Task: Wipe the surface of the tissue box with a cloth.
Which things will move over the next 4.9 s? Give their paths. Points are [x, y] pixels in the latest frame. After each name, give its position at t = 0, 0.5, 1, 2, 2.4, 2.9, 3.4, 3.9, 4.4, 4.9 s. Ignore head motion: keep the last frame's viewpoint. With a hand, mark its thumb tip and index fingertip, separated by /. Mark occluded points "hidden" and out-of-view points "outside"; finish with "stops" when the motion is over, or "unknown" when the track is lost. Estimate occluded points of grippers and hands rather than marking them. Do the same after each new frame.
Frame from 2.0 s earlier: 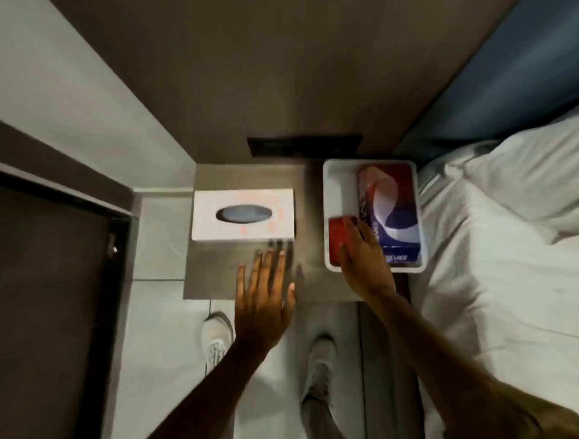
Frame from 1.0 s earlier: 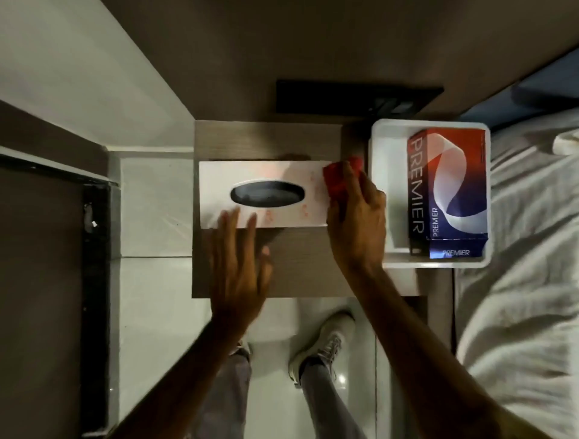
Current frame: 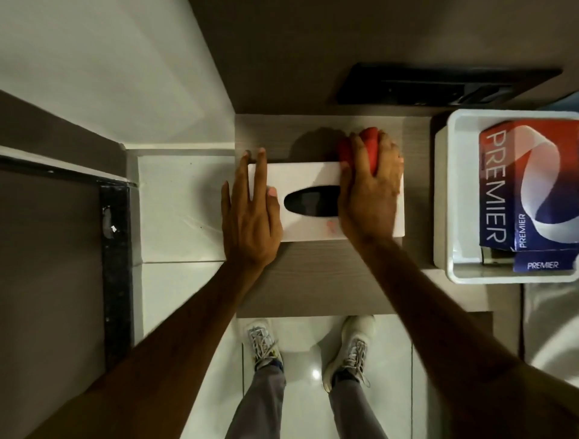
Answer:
red cloth: [360, 152] [334, 147] [381, 161] [381, 207] [386, 201] [349, 153] [357, 152] [328, 157] [372, 191] [448, 250]
right hand: [346, 164]/[362, 137] [319, 162]/[336, 134] [364, 178]/[379, 147] [362, 222]/[383, 191] [367, 213]/[384, 185] [333, 170]/[350, 142] [330, 175]/[354, 139] [294, 190]/[318, 144] [344, 211]/[364, 176] [430, 270]/[447, 229]

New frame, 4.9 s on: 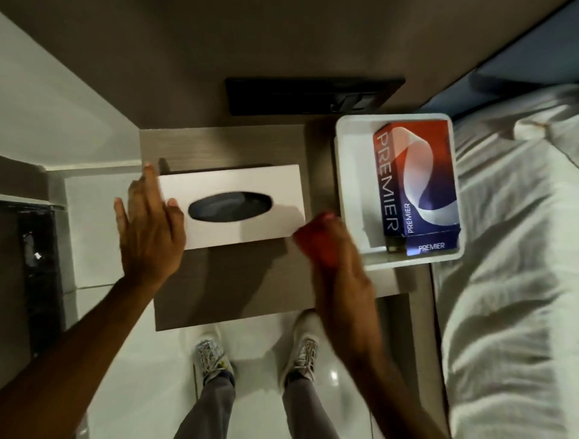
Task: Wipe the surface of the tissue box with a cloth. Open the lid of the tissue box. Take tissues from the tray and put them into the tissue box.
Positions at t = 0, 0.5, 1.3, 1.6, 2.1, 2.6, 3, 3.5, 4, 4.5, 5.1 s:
red cloth: [318, 240] [364, 211] [365, 226] stops
white tissue box lid: [230, 206] [224, 203] [241, 206] [246, 208] [252, 282] [241, 279] stops
red and blue Premier tissue carton: [417, 185] [417, 185] [417, 185] [417, 185] [417, 185] [417, 185] [417, 182] [439, 170] [456, 167] [465, 172] [468, 167]
stack of white tissues: hidden hidden hidden hidden hidden hidden hidden hidden outside outside [550, 185]
left hand: [169, 199]/[146, 169] [198, 207]/[148, 193] [201, 196]/[156, 195] [207, 200]/[169, 196] [215, 285]/[168, 267] [197, 283]/[150, 260] [318, 272]/[321, 249] [492, 207]/[438, 165] [450, 190]/[478, 138] [457, 185]/[485, 130] [464, 181]/[482, 128]
right hand: [307, 260]/[318, 221] [358, 226]/[367, 217] [269, 199]/[307, 193] [274, 201]/[309, 192] [280, 275]/[317, 254] [347, 249]/[373, 224] [414, 243]/[431, 216] [507, 205]/[503, 185] [513, 182]/[529, 142] [564, 193]/outside [471, 198]/[451, 175]

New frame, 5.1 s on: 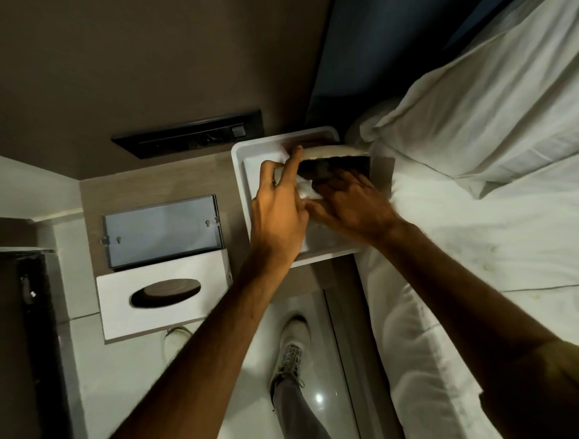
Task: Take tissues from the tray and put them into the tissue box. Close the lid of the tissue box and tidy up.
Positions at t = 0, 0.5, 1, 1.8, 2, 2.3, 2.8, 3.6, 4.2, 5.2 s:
white tissue box lid: [165, 294] [165, 294] [165, 294] [165, 294] [165, 294] [166, 292] [146, 242] [155, 228] [150, 230] [155, 229]
red and blue Premier tissue carton: [330, 172] [318, 186] [309, 188] stops
stack of white tissues: [309, 187] [330, 234] [116, 265] [100, 237] [83, 240] [59, 242] [59, 242] [59, 242] [59, 242] [91, 241]
left hand: [296, 189]/[293, 146] [299, 236]/[293, 215] [162, 280]/[182, 267] [115, 239]/[118, 227] [104, 250]/[103, 235] [127, 300]/[105, 288] [104, 250]/[65, 240] [117, 229]/[87, 219] [111, 235]/[84, 223] [113, 236]/[88, 228]
right hand: [305, 201]/[311, 182] [363, 249]/[358, 225] [177, 239]/[178, 227] [189, 227]/[202, 216] [190, 221]/[203, 210] [188, 281]/[223, 268] [168, 236]/[209, 228] [175, 218]/[211, 215] [148, 224]/[158, 200] [142, 229]/[150, 222]

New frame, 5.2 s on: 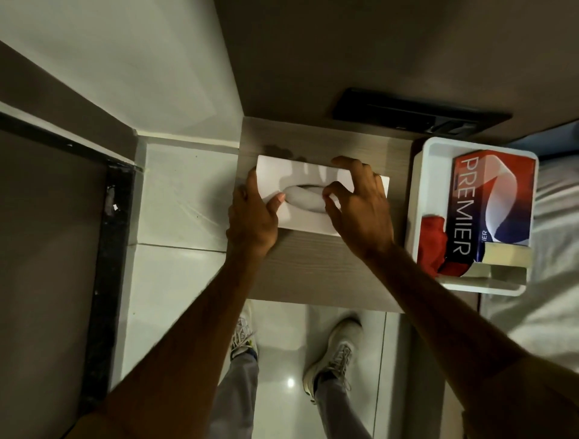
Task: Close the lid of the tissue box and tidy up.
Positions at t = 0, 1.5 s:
stack of white tissues: [308, 198] [323, 201]
left hand: [283, 191]/[251, 172] [271, 212]/[253, 175]
right hand: [325, 197]/[329, 190] [375, 230]/[392, 204]

